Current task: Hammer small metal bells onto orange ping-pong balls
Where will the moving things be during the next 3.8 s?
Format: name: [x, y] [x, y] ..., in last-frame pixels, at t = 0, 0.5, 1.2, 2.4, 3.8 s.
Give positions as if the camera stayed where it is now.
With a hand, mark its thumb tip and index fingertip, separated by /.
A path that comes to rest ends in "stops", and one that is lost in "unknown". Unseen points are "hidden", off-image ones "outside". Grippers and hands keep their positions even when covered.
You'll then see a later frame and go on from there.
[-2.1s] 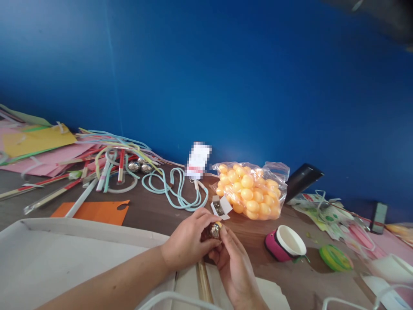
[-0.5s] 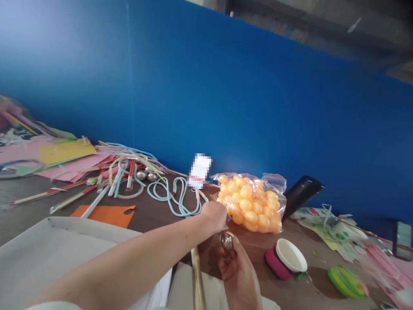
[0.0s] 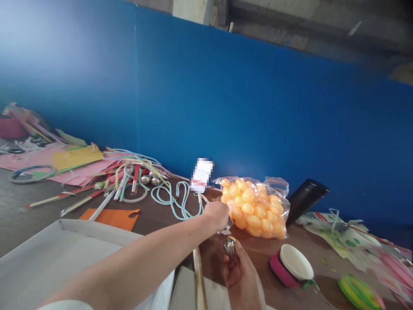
orange ping-pong ball with metal studs: [230, 246] [228, 247] [224, 247] [220, 245] [224, 242]
left hand: [228, 221]/[225, 214] [225, 214]/[225, 215] [195, 194]/[205, 179] [218, 228]/[215, 236] [215, 238]/[217, 238]
right hand: [236, 243]/[232, 239] [234, 243]/[230, 239] [229, 245]/[226, 240] [226, 243]/[225, 235] [224, 248]/[228, 234]

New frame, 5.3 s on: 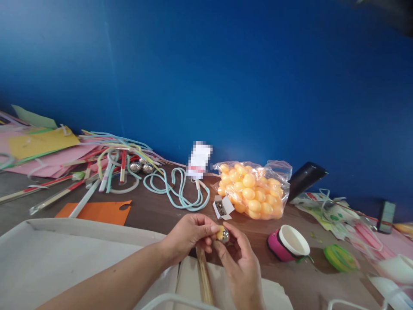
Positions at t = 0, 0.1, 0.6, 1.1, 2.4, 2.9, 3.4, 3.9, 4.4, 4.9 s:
left hand: [219, 226]/[215, 233] [219, 228]/[218, 232] [218, 230]/[214, 233] [219, 234]/[215, 236] stops

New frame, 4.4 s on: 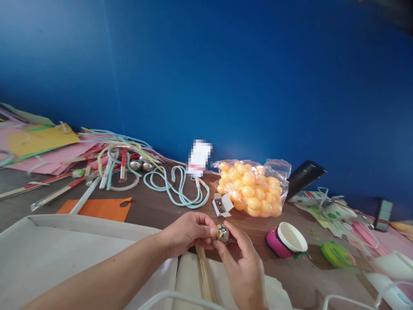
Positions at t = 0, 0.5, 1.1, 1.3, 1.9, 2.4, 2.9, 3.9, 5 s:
orange ping-pong ball with metal studs: [222, 233] [221, 233] [221, 233] [221, 233] [222, 234] [221, 234] [221, 232] [201, 198] [201, 200]
small hammer with wooden handle: [204, 273] [204, 273] [204, 273] [204, 273] [204, 273] [204, 273] [204, 273] [231, 230] [229, 227]
left hand: [218, 231]/[214, 233] [217, 231]/[214, 233] [216, 233]/[213, 234] [217, 233]/[214, 234] [220, 235]/[214, 235] [221, 234]/[213, 232] [222, 232]/[224, 237] [199, 197]/[204, 192] [200, 198]/[200, 197]
right hand: [221, 239]/[225, 224] [220, 240]/[225, 224] [220, 240]/[224, 224] [219, 241]/[224, 225] [221, 241]/[225, 225] [220, 241]/[224, 225] [221, 241]/[225, 222] [223, 239]/[224, 237] [228, 245]/[230, 223]

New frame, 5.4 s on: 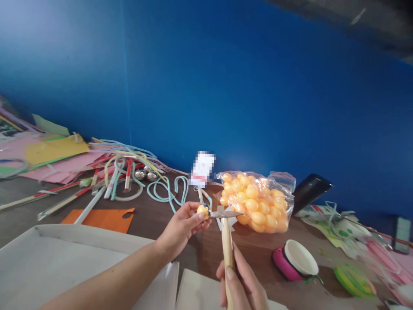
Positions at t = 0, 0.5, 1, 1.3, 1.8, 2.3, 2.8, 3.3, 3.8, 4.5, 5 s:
left hand: [205, 213]/[203, 208] [210, 220]/[207, 209] [209, 222]/[207, 210] [209, 221]/[206, 209] [210, 222]/[206, 210] [210, 221]/[206, 210] [206, 212]/[199, 207] stops

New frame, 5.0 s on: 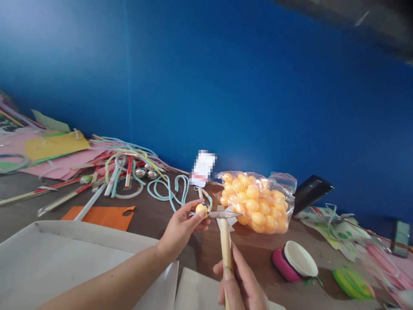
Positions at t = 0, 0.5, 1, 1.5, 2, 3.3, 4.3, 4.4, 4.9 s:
orange ping-pong ball with metal studs: [202, 211] [204, 213] [205, 215] [198, 208] [200, 211] [222, 247] stops
small hammer with wooden handle: [226, 247] [228, 247] [228, 247] [215, 255] [204, 266] [205, 280] stops
left hand: [205, 210]/[205, 201] [207, 212]/[207, 205] [208, 213]/[207, 206] [204, 206]/[199, 201] [206, 209]/[202, 204] [226, 255]/[229, 238] [227, 259]/[227, 239] [228, 260]/[227, 240] [230, 262]/[228, 240]
right hand: [230, 267]/[231, 242] [230, 267]/[231, 242] [230, 266]/[231, 241] [218, 267]/[216, 247] [209, 276]/[206, 260] [228, 256]/[229, 238] [227, 255]/[222, 242] stops

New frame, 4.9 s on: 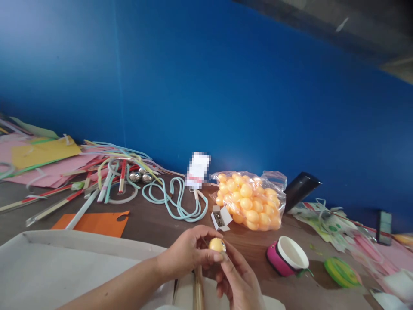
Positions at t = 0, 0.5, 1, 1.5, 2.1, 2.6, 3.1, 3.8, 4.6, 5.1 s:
orange ping-pong ball with metal studs: [217, 248] [219, 249] [221, 248] [220, 249] [217, 250] [218, 251] [219, 250] [223, 247] [226, 247] [229, 246]
left hand: [224, 259]/[222, 239] [220, 239]/[221, 237] [218, 234]/[219, 240] [217, 234]/[219, 242] [217, 237]/[218, 239] [217, 238]/[218, 241] [214, 228]/[217, 230] [218, 215]/[219, 218] [221, 212]/[219, 215] [222, 217]/[222, 221]
right hand: [221, 252]/[217, 240] [223, 252]/[217, 242] [226, 251]/[221, 241] [225, 251]/[220, 242] [221, 252]/[216, 242] [221, 253]/[216, 242] [223, 252]/[218, 242] [228, 251]/[224, 240] [231, 250]/[227, 239] [233, 249]/[228, 240]

